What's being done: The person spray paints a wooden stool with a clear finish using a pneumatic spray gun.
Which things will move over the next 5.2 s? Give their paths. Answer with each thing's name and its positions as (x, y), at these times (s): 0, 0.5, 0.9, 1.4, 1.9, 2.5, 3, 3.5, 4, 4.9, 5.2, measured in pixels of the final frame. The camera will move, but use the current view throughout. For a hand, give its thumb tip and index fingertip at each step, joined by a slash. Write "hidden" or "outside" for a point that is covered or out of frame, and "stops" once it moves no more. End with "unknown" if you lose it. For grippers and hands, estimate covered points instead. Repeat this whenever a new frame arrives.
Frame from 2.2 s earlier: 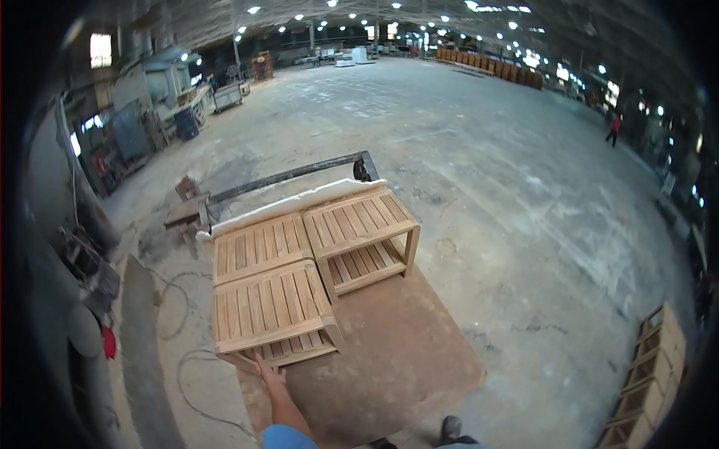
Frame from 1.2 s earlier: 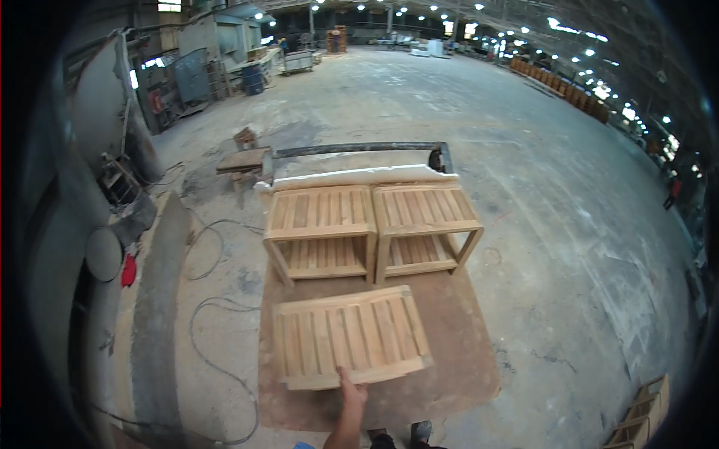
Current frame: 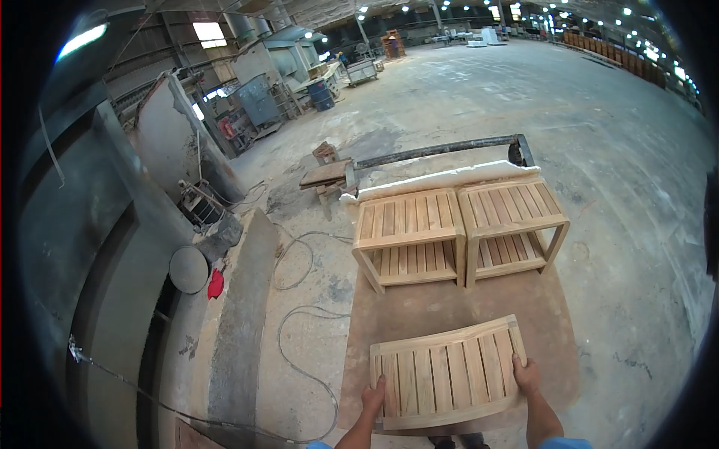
slatted wooden stool: (446, 375) (424, 422) outside hidden outside outside outside outside outside outside outside
metal spray gun with hose: (76, 351) (76, 351) (76, 351) (76, 351) (76, 351) (76, 351) (76, 351) (74, 342) hidden hidden outside
left hand: (384, 377)/(377, 385) (341, 444)/(350, 447) unknown
right hand: (516, 358)/(522, 362) (500, 376)/(502, 380) outside outside outside outside/(153, 444) (93, 376)/(85, 364) (78, 346)/(70, 333) unknown

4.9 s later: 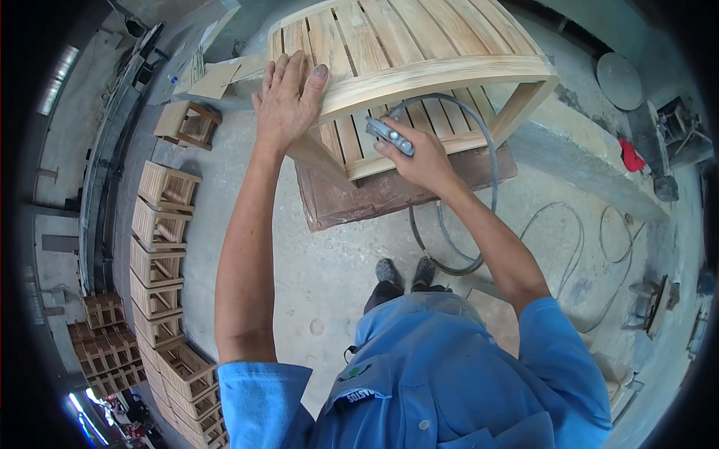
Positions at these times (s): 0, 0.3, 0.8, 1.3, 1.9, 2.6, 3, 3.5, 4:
slatted wooden stool: (404, 81) (407, 81) (410, 81) (406, 86) (407, 85) (411, 81) (422, 87) stops
metal spray gun with hose: (389, 136) (389, 133) (417, 159) (425, 176) (430, 146) (430, 201) (529, 188) (493, 167) (475, 149)
left hand: (327, 73)/(297, 54) (328, 71)/(295, 53) (324, 69)/(292, 53) (318, 69)/(285, 54) (316, 69)/(282, 54) (320, 66)/(287, 54) (320, 64)/(290, 53) (320, 65)/(285, 56) (320, 64)/(282, 56)
right hand: (377, 147)/(384, 124) (377, 144)/(384, 124) (403, 173)/(408, 147) (417, 185)/(417, 158) (422, 156)/(426, 131) (422, 215)/(423, 186) (515, 195)/(521, 174) (480, 174)/(486, 148) (462, 158)/(468, 134)

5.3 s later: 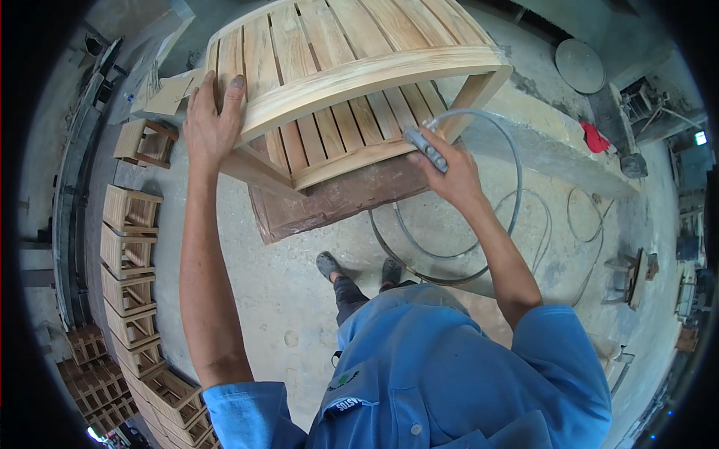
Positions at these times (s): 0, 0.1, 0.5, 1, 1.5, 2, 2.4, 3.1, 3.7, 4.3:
slatted wooden stool: (351, 88) (350, 88) (342, 90) (342, 86) (349, 89) (357, 93) (355, 80) (341, 65) (320, 45) (326, 40)
metal spray gun with hose: (425, 148) (432, 170) (414, 121) (445, 156) (448, 141) (460, 178) (454, 153) (436, 196) (282, 81) (460, 60)
left hand: (240, 81)/(210, 75) (240, 81)/(210, 75) (245, 87)/(212, 79) (244, 81)/(211, 75) (240, 79)/(209, 75) (235, 82)/(209, 76) (214, 90)/(198, 87) (229, 139)/(232, 133) (198, 80)/(213, 77) (198, 80)/(211, 75)
right hand: (414, 158)/(422, 131) (421, 179)/(428, 150) (402, 133)/(412, 107) (433, 163)/(440, 136) (437, 150)/(445, 125) (449, 186)/(459, 160) (441, 165)/(454, 134) (429, 216)/(438, 172) (277, 103)/(284, 61) (448, 66)/(464, 47)

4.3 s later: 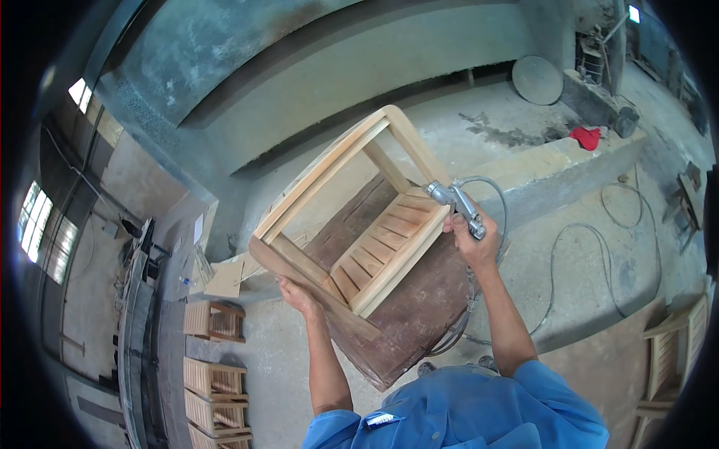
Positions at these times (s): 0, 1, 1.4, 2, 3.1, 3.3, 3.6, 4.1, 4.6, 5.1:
slatted wooden stool: (359, 219) (349, 215) (345, 218) (349, 217) (358, 237) (361, 229) (364, 212) (366, 210) (371, 214) (373, 209)
metal spray gun with hose: (458, 207) (503, 284) (439, 340) (508, 297) (421, 310) (465, 270) (485, 246) (381, 210) (490, 102) (565, 94)
square brown turntable board: (388, 281) (388, 281) (388, 281) (388, 281) (388, 281) (388, 281) (388, 281) (388, 281) (388, 281) (407, 276)
left hand: (276, 278)/(283, 271) (290, 259)/(279, 253) (291, 259)/(277, 252) (289, 259)/(275, 253) (305, 317)/(300, 311) (308, 318)/(303, 311) (318, 305)/(307, 301) (338, 310)/(321, 304) (345, 319)/(328, 310) (330, 314)/(321, 311)
right hand: (453, 217)/(456, 194) (496, 291)/(501, 276) (436, 352)/(434, 328) (502, 305)/(506, 289) (418, 323)/(415, 300) (455, 284)/(456, 261) (488, 262)/(478, 231) (386, 236)/(372, 202) (471, 90)/(497, 102) (576, 88)/(565, 98)

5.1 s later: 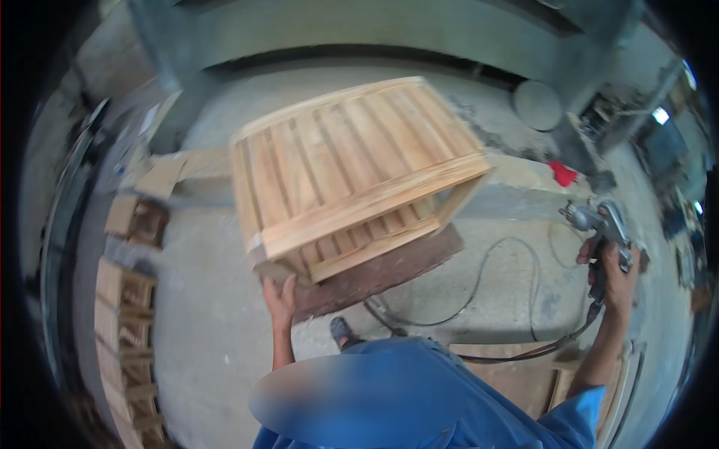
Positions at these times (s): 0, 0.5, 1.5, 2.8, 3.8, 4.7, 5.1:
slatted wooden stool: (359, 180) (356, 186) (356, 186) (351, 204) (339, 203) stops
metal spray gun with hose: (601, 228) (498, 297) (425, 361) (581, 340) (502, 320) (469, 372) (434, 354)
square brown turntable board: (365, 253) (377, 265) (377, 265) (390, 231) (368, 225) stops
left hand: (291, 278)/(281, 272) (307, 320)/(301, 317) (326, 387)/(322, 383) (372, 334)/(352, 316) (330, 340)/(318, 326) (354, 418)/(354, 418) (343, 413)/(341, 410)
right hand: (612, 240)/(596, 223) (494, 320)/(493, 279) (421, 372)/(425, 346) (574, 351)/(582, 331) (499, 323)/(493, 322) (463, 384)/(464, 365) (431, 366)/(428, 346)

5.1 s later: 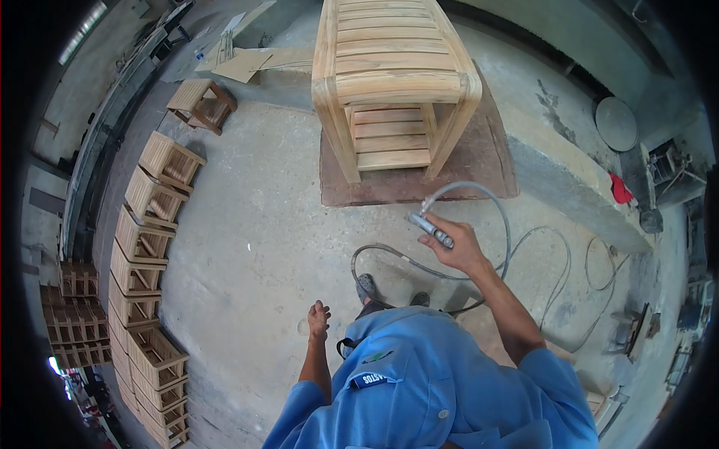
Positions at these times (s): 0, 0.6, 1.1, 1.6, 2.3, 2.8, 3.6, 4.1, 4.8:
slatted wooden stool: (393, 84) (393, 84) (393, 84) (383, 75) (369, 13) (378, 6) (379, 1) outside outside
metal spray gun with hose: (430, 229) (453, 222) (433, 178) (414, 160) (458, 113) (409, 93) (379, 67) (387, 66) (371, 62)
left hand: (319, 299)/(320, 302) (301, 283)/(299, 290) (305, 195)/(304, 191) (340, 113)/(334, 106) outside outside outside outside outside
right hand: (423, 242)/(428, 216) (443, 230)/(455, 212) (419, 181)/(437, 165) (404, 166)/(418, 148) (449, 117)/(464, 106) (397, 100)/(414, 84) (372, 64)/(382, 63) (378, 65)/(391, 61) (362, 63)/(379, 56)

